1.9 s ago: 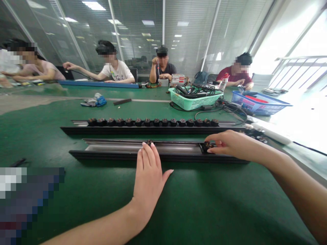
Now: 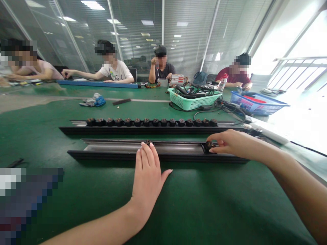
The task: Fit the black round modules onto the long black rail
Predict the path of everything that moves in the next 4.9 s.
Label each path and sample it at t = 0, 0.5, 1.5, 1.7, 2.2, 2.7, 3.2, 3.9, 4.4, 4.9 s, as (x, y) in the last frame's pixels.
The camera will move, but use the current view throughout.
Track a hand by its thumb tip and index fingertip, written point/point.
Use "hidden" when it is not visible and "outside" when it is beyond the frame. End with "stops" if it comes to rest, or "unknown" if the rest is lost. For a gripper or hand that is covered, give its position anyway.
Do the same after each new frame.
black round socket module: (210, 146) (211, 146) (212, 146) (213, 146) (213, 147) (215, 147) (216, 146) (217, 147) stops
right hand: (211, 149)/(207, 144) (211, 149)/(208, 144) (213, 150)/(209, 145) (214, 149)/(210, 145) (214, 149)/(209, 146) (216, 149)/(212, 146) (217, 150)/(213, 146) (218, 149)/(214, 146) (219, 149)/(214, 146) (221, 149)/(217, 147)

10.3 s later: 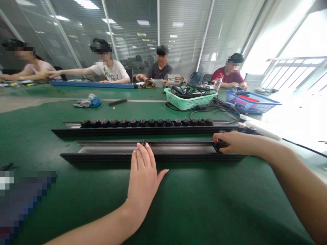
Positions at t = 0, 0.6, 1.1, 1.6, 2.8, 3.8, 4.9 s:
black round socket module: (221, 145) (222, 145) (223, 145) (224, 145) (225, 145) (227, 145) (231, 145)
right hand: (221, 150)/(215, 146) (221, 149)/(216, 146) (222, 149)/(217, 145) (223, 150)/(219, 145) (224, 150)/(219, 145) (227, 150)/(222, 146) (231, 145)/(226, 142)

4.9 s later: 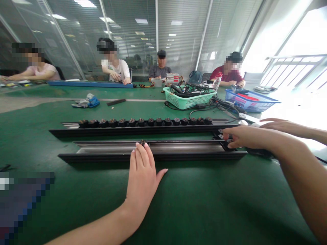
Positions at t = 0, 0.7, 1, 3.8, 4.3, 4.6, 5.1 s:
black round socket module: (229, 144) (230, 144) (230, 144) hidden (235, 143) stops

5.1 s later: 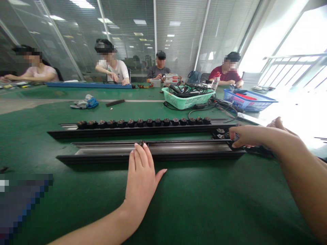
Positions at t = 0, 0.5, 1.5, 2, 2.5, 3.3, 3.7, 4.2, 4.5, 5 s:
black round socket module: (235, 142) (235, 143) (237, 142) (236, 142) (240, 143) (246, 146) (248, 147) stops

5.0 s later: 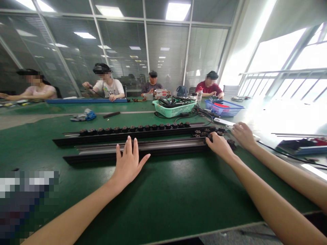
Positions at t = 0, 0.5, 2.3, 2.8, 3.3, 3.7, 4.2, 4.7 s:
black round socket module: (210, 139) (211, 139) (228, 154) stops
right hand: (207, 138)/(209, 136) (208, 138)/(210, 137) (233, 135)/(235, 136) (236, 132)/(236, 135) (212, 137)/(212, 136) (181, 151)/(181, 151) (178, 153)/(177, 152) (178, 155)/(177, 148)

